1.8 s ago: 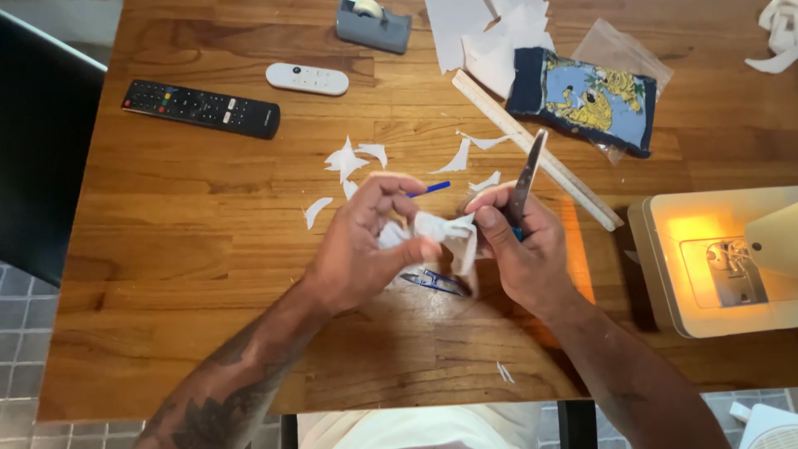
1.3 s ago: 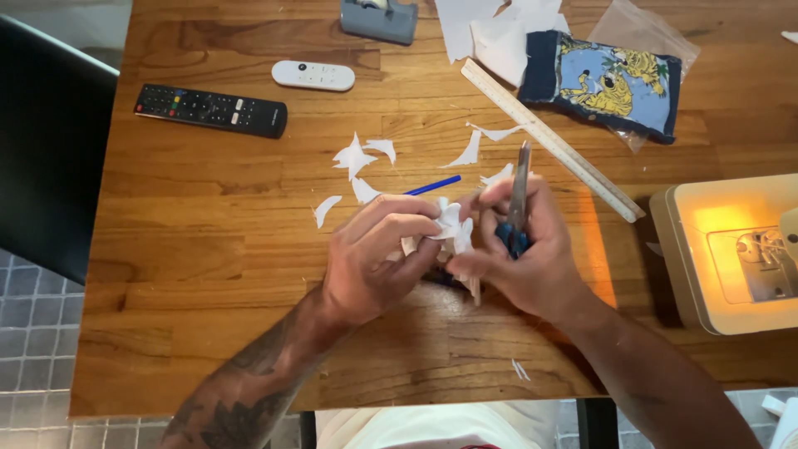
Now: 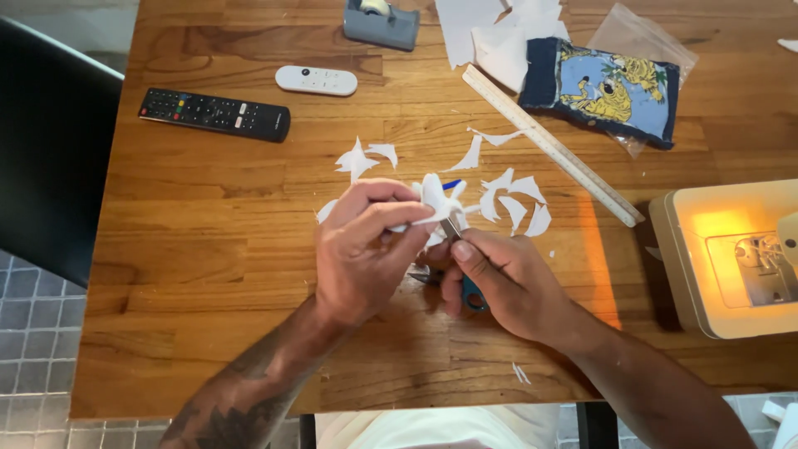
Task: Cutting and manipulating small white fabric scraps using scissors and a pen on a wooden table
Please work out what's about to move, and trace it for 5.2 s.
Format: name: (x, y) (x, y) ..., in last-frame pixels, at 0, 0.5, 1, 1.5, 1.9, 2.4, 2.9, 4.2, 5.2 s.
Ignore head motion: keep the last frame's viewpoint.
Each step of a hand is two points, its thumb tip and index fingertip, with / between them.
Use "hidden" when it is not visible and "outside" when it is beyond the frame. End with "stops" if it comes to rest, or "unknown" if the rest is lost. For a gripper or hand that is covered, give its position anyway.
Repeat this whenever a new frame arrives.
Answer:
white fabric piece: (436, 206) (437, 232) (449, 237) (372, 182) (361, 182) (387, 192) (406, 204) (407, 210) (416, 183)
blue-handled scissors: (459, 253) (442, 289) (438, 297) (429, 231) (475, 182) stops
blue pen: (450, 185) (450, 185) (450, 185) (450, 185) (423, 192) (460, 231) (450, 247) (447, 244) (458, 245)
left hand: (432, 216)/(432, 209) (434, 226)/(429, 217) (443, 243)/(423, 250) (344, 155)/(345, 160) (331, 137)/(340, 147) (363, 160)/(384, 164) (389, 181)/(403, 186) (391, 184)/(412, 179) (420, 209)/(405, 178)
right hand: (453, 243)/(448, 290) (448, 258)/(433, 290) (442, 258)/(436, 303) (448, 237)/(447, 227) (428, 204)/(426, 184) (479, 249)/(483, 240) (466, 272)/(472, 258) (458, 272)/(472, 259) (467, 273)/(483, 261)

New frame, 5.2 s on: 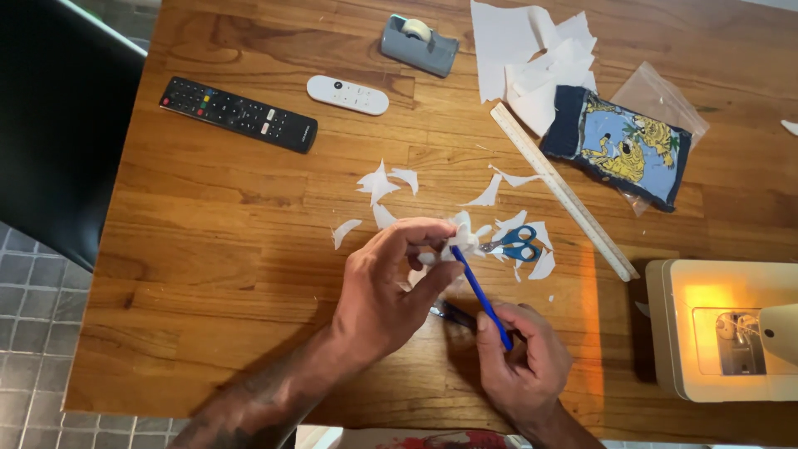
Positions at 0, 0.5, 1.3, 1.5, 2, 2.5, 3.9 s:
white fabric piece: (456, 241) (465, 230) (503, 272) (503, 271) (519, 273) (518, 284) (520, 287)
blue pen: (481, 296) (487, 301) (496, 302) (496, 302) (513, 303) (514, 313) (513, 317)
left hand: (457, 265)/(447, 234) (455, 259)/(450, 259) (485, 310)/(489, 288) (492, 269)/(498, 253) (513, 263)/(519, 252) (520, 275)/(515, 274) (514, 281)/(501, 288)
right hand: (484, 319)/(501, 310) (489, 321)/(503, 312) (500, 322)/(502, 307) (499, 323)/(498, 310) (513, 322)/(521, 309) (514, 330)/(521, 324) (506, 328)/(524, 326)

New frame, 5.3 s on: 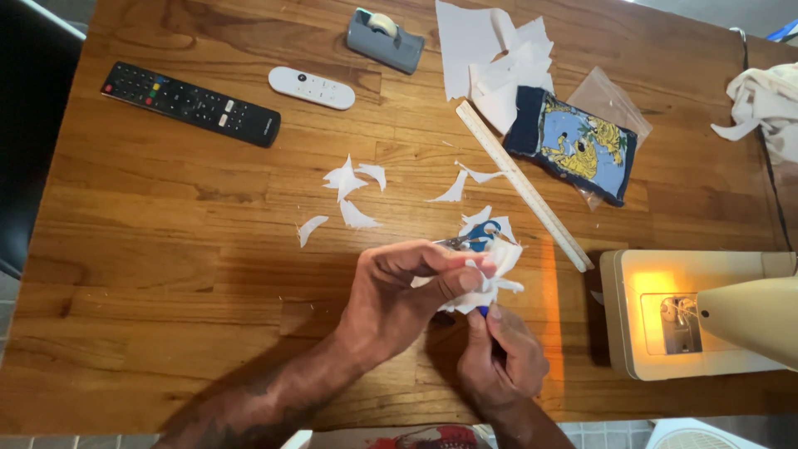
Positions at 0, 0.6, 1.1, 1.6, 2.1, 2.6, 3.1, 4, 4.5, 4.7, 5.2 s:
white fabric piece: (486, 279) (488, 282) (445, 254) (475, 286) (443, 259) (455, 276) (478, 282) (484, 306) (484, 298) (488, 301) (486, 306)
blue pen: (483, 311) (486, 310) (477, 295) (553, 306) (501, 281) (480, 296) (482, 306) hidden hidden hidden hidden
left hand: (478, 276)/(463, 285) (482, 279)/(481, 277) (435, 224)/(442, 221) (473, 270)/(467, 237) (435, 231)/(432, 271) (456, 267)/(459, 267) (478, 291)/(468, 282) (486, 300)/(483, 298) (478, 297)/(488, 287) (483, 302)/(493, 293) (482, 303)/(487, 298)
right hand: (476, 317)/(494, 320) (484, 318)/(496, 309) (489, 309)/(493, 300) (508, 257)/(516, 258) (523, 310)/(515, 290) (489, 319)/(486, 300) (485, 320)/(486, 307) (495, 323)/(493, 318) stops

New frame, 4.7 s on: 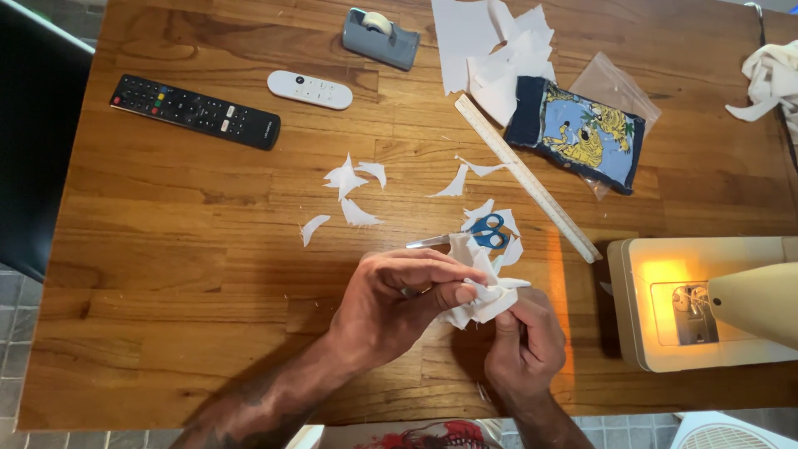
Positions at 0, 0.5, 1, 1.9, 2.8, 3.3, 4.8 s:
white fabric piece: (483, 292) (481, 297) (477, 293) (478, 299) (450, 274) (434, 262) (452, 269)
blue pen: hidden hidden hidden hidden (483, 295) (517, 339) (465, 282)
left hand: (477, 293)/(487, 284) (476, 294)/(482, 289) (474, 287)/(478, 279) (475, 300)/(484, 289) (442, 264)/(446, 262) (417, 237)/(434, 237) (452, 268)/(456, 273)
right hand: (503, 309)/(498, 302) (499, 311)/(494, 305) (492, 310)/(486, 303) (505, 310)/(498, 302) (495, 310)/(487, 295) (525, 350)/(515, 333) (463, 286)/(463, 277)

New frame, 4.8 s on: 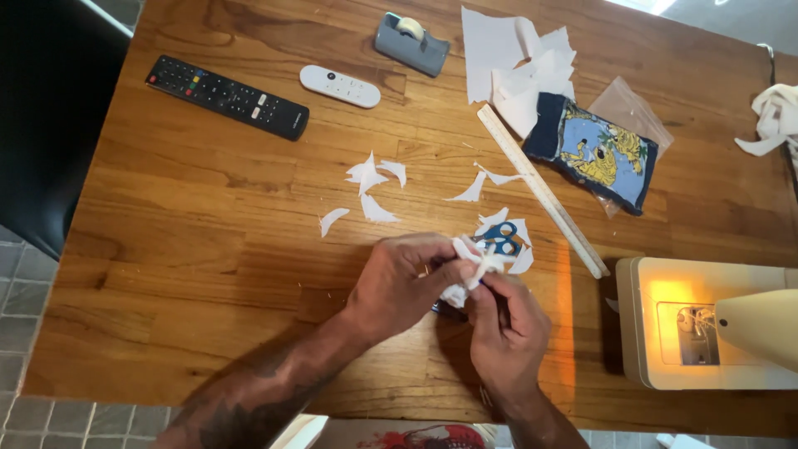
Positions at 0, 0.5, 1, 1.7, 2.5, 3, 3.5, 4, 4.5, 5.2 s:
white fabric piece: (471, 268) (469, 271) (499, 259) (487, 265) (467, 267) (469, 274) (428, 230) (406, 214) (444, 245) (456, 268)
blue pen: (481, 283) (526, 269) (574, 285) (564, 318) (504, 332) (501, 345) (491, 236) (508, 242) stops
metal thread snips: (446, 311) (446, 311) (446, 311) (446, 311) (446, 311) (446, 311) (446, 311) (438, 300) (505, 271) (511, 271)
left hand: (473, 267)/(475, 272) (468, 245)/(471, 245) (471, 259)/(467, 254) (455, 265)/(447, 254) (439, 258)/(438, 267) (461, 277)/(441, 295) (422, 227)/(420, 227) (418, 224)/(404, 216) (455, 272)/(437, 269) (466, 300)/(448, 300)
right hand: (480, 286)/(480, 278) (481, 258)/(489, 242) (527, 264)/(542, 249) (487, 300)/(522, 257) (498, 288)/(490, 287) (497, 288)/(492, 296) (499, 242)/(496, 214) (434, 307)/(443, 299) (478, 265)/(471, 242) (471, 267)/(478, 259)

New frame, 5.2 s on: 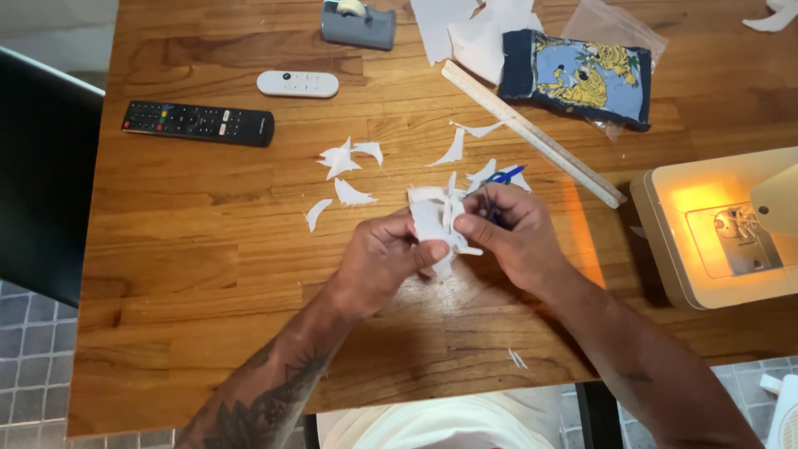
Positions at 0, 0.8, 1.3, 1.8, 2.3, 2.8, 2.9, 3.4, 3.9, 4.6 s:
white fabric piece: (439, 224) (395, 209) (392, 204) (393, 207) (400, 208) (402, 207) (403, 205) (408, 208) (406, 206) (427, 220)
metal thread snips: (491, 210) (472, 242) (466, 218) (464, 217) (460, 218) (468, 238) (463, 236) (463, 238) (458, 237) (497, 221)
left hand: (452, 253)/(435, 258) (434, 226)/(407, 249) (434, 220)/(408, 239) (437, 225)/(415, 243) (438, 224)/(413, 242) (428, 224)/(401, 239) (432, 224)/(403, 235) (438, 229)/(410, 243) (441, 222)/(415, 243) (460, 239)/(429, 248)
right hand: (456, 220)/(464, 212) (465, 254)/(471, 228) (477, 225)/(471, 206) (479, 226)/(468, 206) (479, 229)/(465, 211) (488, 237)/(463, 260) (480, 240)/(461, 271) (478, 239)/(466, 276) (472, 239)/(465, 275) (463, 235)/(460, 227)

